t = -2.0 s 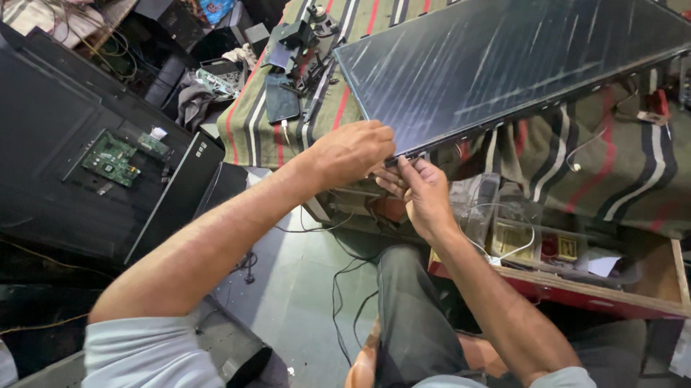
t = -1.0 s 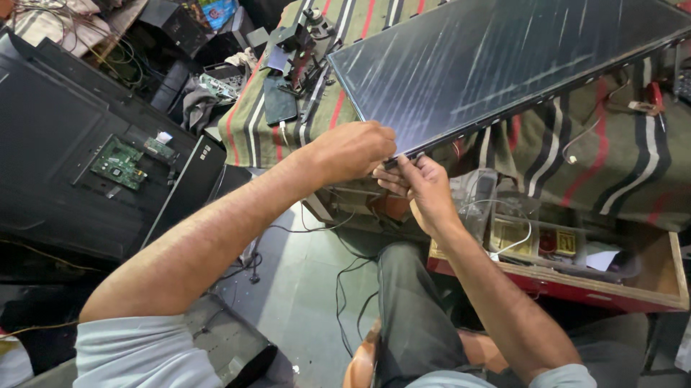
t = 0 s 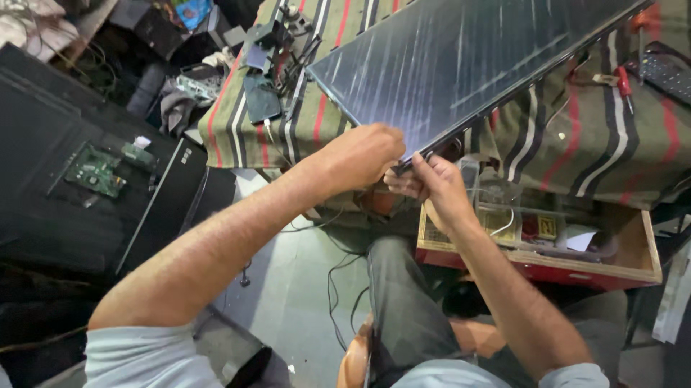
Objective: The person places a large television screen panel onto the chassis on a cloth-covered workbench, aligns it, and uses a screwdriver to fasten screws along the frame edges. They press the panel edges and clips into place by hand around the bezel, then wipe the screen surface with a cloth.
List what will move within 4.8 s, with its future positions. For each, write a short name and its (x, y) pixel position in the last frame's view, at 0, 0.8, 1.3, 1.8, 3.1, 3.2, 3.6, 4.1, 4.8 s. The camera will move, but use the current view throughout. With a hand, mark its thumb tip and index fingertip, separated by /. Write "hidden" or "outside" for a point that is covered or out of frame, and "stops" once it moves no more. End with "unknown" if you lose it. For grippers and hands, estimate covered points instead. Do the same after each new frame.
large television screen panel: (466, 60) (474, 55) (473, 63) (475, 61) (480, 56) (482, 56) (484, 58) (488, 56) (490, 55)
left hand: (390, 162)/(389, 161) (389, 167)/(387, 164) (391, 170)/(388, 166) (391, 168)/(386, 164) (395, 169)/(391, 167) (395, 170)/(392, 170) (393, 171)/(390, 169) (393, 170)/(392, 168) (394, 176)/(400, 168)

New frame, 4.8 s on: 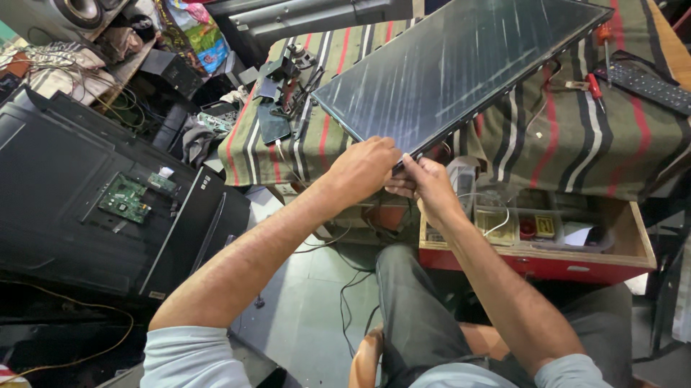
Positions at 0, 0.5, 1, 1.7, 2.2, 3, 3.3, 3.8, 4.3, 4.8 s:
large television screen panel: (456, 65) (458, 65) (454, 64) (449, 69) (445, 67) (444, 66) (442, 66) (441, 66) stops
left hand: (386, 171)/(390, 163) (390, 171)/(391, 164) (385, 165)/(387, 158) (382, 167)/(383, 156) (380, 165)/(379, 154) stops
right hand: (408, 156)/(398, 168) (408, 156)/(400, 168) (406, 155)/(401, 171) (400, 167)/(396, 154) (397, 166)/(393, 155) (396, 162)/(395, 151) (393, 161)/(394, 152) (401, 157)/(393, 151) (399, 156)/(396, 148) (391, 175)/(386, 160)

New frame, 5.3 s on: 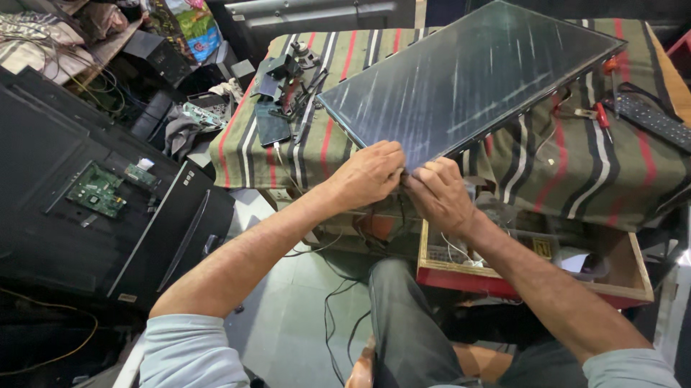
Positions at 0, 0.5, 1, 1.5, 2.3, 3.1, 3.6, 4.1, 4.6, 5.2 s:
large television screen panel: (468, 81) (463, 79) (461, 79) (462, 78) (459, 78) (455, 77) (456, 77) (455, 82) (451, 83) (448, 86)
left hand: (400, 172)/(396, 167) (395, 171)/(396, 166) (399, 169)/(395, 166) (401, 161)/(394, 159) (398, 167)/(399, 154) (403, 157)/(392, 154) (403, 153)/(395, 151) (394, 150)/(394, 146) (375, 168)/(364, 159) (387, 167)/(366, 155)
right hand: (410, 189)/(404, 177) (412, 188)/(403, 176) (414, 194)/(400, 176) (416, 193)/(401, 176) (409, 185)/(399, 174) (406, 186)/(399, 177) (405, 186)/(397, 176) (406, 169)/(411, 156) (401, 161)/(407, 155) (391, 160)/(398, 152)

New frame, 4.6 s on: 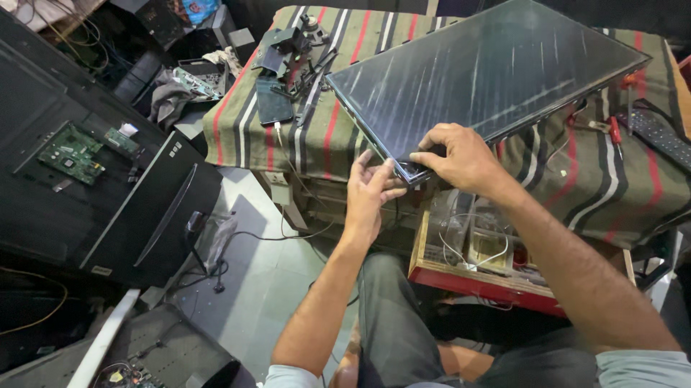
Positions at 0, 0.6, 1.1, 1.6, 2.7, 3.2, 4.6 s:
large television screen panel: (482, 81) (479, 83) (479, 85) (479, 83) (479, 83) (482, 83) (501, 81)
left hand: (387, 164)/(375, 152) (401, 164)/(377, 148) (404, 164)/(392, 146) (404, 164)/(392, 146) (405, 164)/(396, 150) (414, 158)/(406, 152) (433, 157)/(430, 136)
right hand: (417, 159)/(424, 153) (407, 157)/(415, 149) (406, 153)/(410, 140) (407, 149)/(413, 143) (414, 145)/(418, 141) (428, 158)/(425, 139) (453, 170)/(445, 177)

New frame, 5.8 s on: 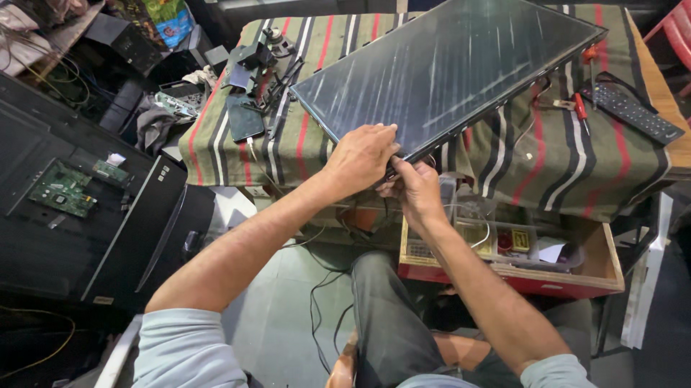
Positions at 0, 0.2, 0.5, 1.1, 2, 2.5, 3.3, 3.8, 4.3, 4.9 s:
large television screen panel: (445, 73) (447, 71) (447, 72) (451, 69) (447, 68) (436, 70) (431, 69) (415, 78) (408, 84) (406, 85)
left hand: (395, 147)/(393, 133) (396, 144)/(393, 133) (396, 141)/(392, 133) (376, 163)/(382, 130) (373, 139)/(378, 131) (364, 150)/(361, 140) (360, 141)/(361, 133) (321, 152)/(303, 139) (347, 163)/(335, 143) (350, 163)/(339, 142)
right hand: (398, 159)/(391, 166) (398, 159)/(390, 166) (398, 159)/(390, 166) (395, 159)/(387, 170) (376, 164)/(372, 176) (376, 164)/(372, 177) (376, 165)/(375, 180) (387, 170)/(409, 173) (341, 150)/(349, 140) (337, 145)/(352, 141)

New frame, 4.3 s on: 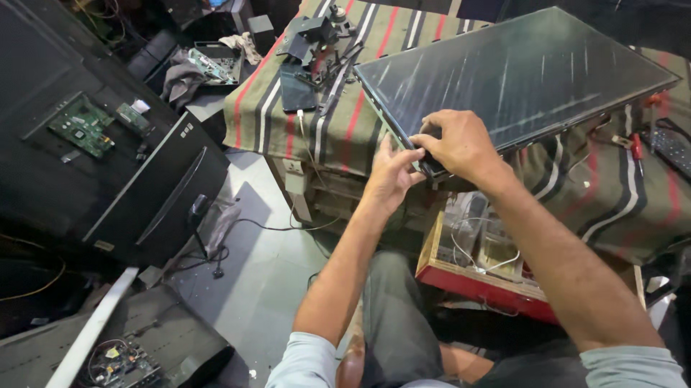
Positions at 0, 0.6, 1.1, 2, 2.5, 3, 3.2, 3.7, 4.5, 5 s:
large television screen panel: (510, 86) (506, 87) (504, 88) (515, 85) (517, 85) (521, 85) (523, 86) (522, 84) (521, 86) (527, 86)
left hand: (418, 155)/(406, 132) (421, 154)/(410, 132) (422, 154)/(411, 131) (439, 154)/(425, 141) (432, 150)/(425, 140) (430, 149)/(429, 139) (430, 150)/(429, 140) (429, 149)/(427, 139) (439, 152)/(429, 144) (437, 149)/(428, 141)
right hand: (416, 140)/(425, 131) (412, 134)/(428, 133) (417, 134)/(426, 126) (460, 139)/(458, 137) (457, 137)/(456, 128) (432, 138)/(437, 126) (432, 135)/(442, 129) (434, 136)/(439, 124) (466, 140)/(473, 135) (476, 152)/(477, 138)

